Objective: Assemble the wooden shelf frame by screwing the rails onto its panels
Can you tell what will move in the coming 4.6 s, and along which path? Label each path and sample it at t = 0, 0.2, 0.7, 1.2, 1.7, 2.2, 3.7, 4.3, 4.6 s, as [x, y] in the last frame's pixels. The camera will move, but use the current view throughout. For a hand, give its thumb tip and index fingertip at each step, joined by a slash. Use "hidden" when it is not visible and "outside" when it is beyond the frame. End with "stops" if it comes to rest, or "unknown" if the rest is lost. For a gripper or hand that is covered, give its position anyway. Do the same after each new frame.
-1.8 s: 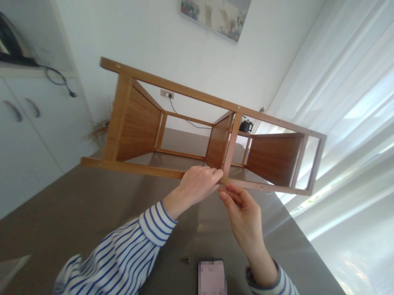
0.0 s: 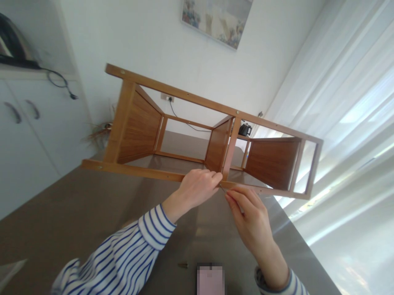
metal hex key: [225, 191] [225, 190] [222, 191] [224, 196] [222, 188] [222, 190] [229, 201] [229, 196] [230, 195]
left hand: [215, 186]/[214, 184] [215, 185]/[214, 184] [216, 185]/[214, 184] [216, 187]/[215, 183] [218, 187]/[214, 184] [218, 187]/[215, 184] [221, 193]/[220, 189] stops
right hand: [232, 199]/[225, 194] [233, 197]/[226, 195] [223, 198]/[222, 194] [226, 204]/[223, 194] [226, 190]/[225, 195] [225, 198]/[222, 186] [233, 211]/[228, 203] [235, 201]/[235, 197] [236, 200]/[239, 209]

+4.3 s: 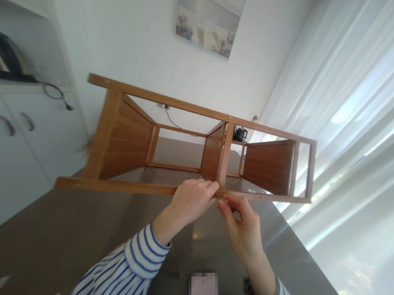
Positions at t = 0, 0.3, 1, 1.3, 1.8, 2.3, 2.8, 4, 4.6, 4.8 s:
right hand: [224, 205]/[224, 201] [225, 204]/[229, 213] [224, 203]/[229, 219] [224, 203]/[227, 219] [225, 204]/[228, 218] [224, 203]/[225, 220] [224, 201]/[222, 220] [225, 202]/[223, 221] stops

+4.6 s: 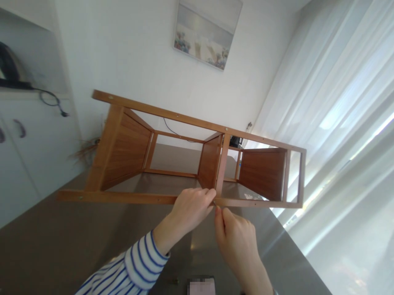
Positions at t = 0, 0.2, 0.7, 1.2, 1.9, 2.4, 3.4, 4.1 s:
wooden shelf frame: [210, 162] [211, 163] [211, 163] [211, 164] [211, 165] [204, 175] [205, 185] [209, 186]
metal hex key: [215, 206] [215, 206] [217, 207] [217, 208] [219, 214] [222, 230] [221, 235] [220, 237]
left hand: [211, 206]/[209, 202] [211, 207]/[209, 203] [211, 207]/[208, 202] [213, 208]/[208, 203] [210, 207]/[207, 204] [197, 220]/[193, 214] [200, 232]/[194, 233] [214, 201]/[220, 182]
right hand: [221, 211]/[222, 227] [221, 210]/[221, 228] [222, 211]/[219, 231] [222, 211]/[218, 229] [223, 217]/[225, 236] [227, 234]/[228, 251] [227, 238]/[223, 251] [226, 240]/[224, 252]

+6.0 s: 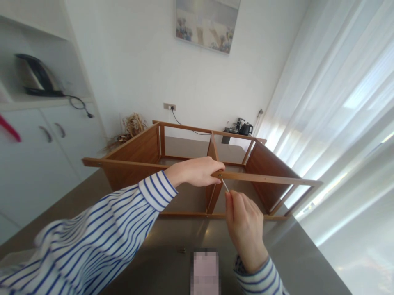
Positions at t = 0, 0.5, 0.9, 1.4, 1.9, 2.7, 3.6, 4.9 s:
right hand: [229, 196]/[228, 201] [227, 192]/[226, 198] [225, 190]/[225, 203] [223, 183]/[215, 190] [220, 194]/[217, 191] [231, 187]/[229, 190] [224, 196]/[224, 189] [231, 193]/[231, 187]

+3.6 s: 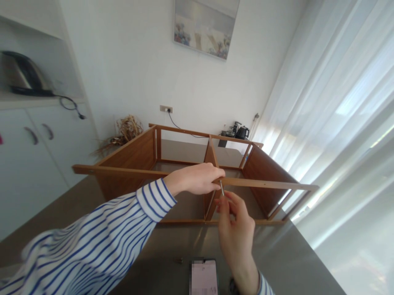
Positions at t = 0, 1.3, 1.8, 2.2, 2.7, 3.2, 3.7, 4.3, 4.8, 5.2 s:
right hand: [225, 203]/[224, 196] [231, 200]/[232, 194] [226, 201]/[220, 211] [225, 202]/[222, 196] [223, 209]/[217, 197] [234, 196]/[233, 194] [228, 206]/[223, 196] [225, 210]/[219, 197] [229, 192]/[227, 193] [233, 195]/[229, 189]

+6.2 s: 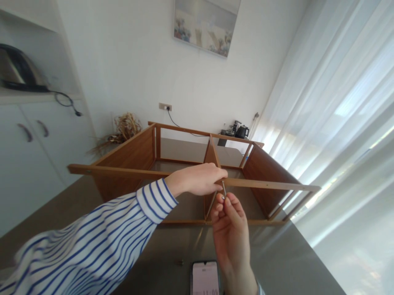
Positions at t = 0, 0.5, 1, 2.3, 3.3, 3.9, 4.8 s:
metal hex key: [224, 191] [223, 191] [226, 192] [225, 194] [228, 193] [197, 220] [197, 220]
left hand: [221, 188]/[218, 188] [222, 189]/[219, 187] [221, 188]/[219, 187] [222, 188]/[219, 187] [223, 189]/[220, 186] [223, 189]/[220, 185] [220, 189]/[222, 166]
right hand: [228, 201]/[227, 197] [228, 209]/[221, 200] [235, 196]/[229, 201] [224, 201]/[226, 198] [239, 198]/[232, 210] [224, 211]/[227, 197] [207, 224]/[203, 227]

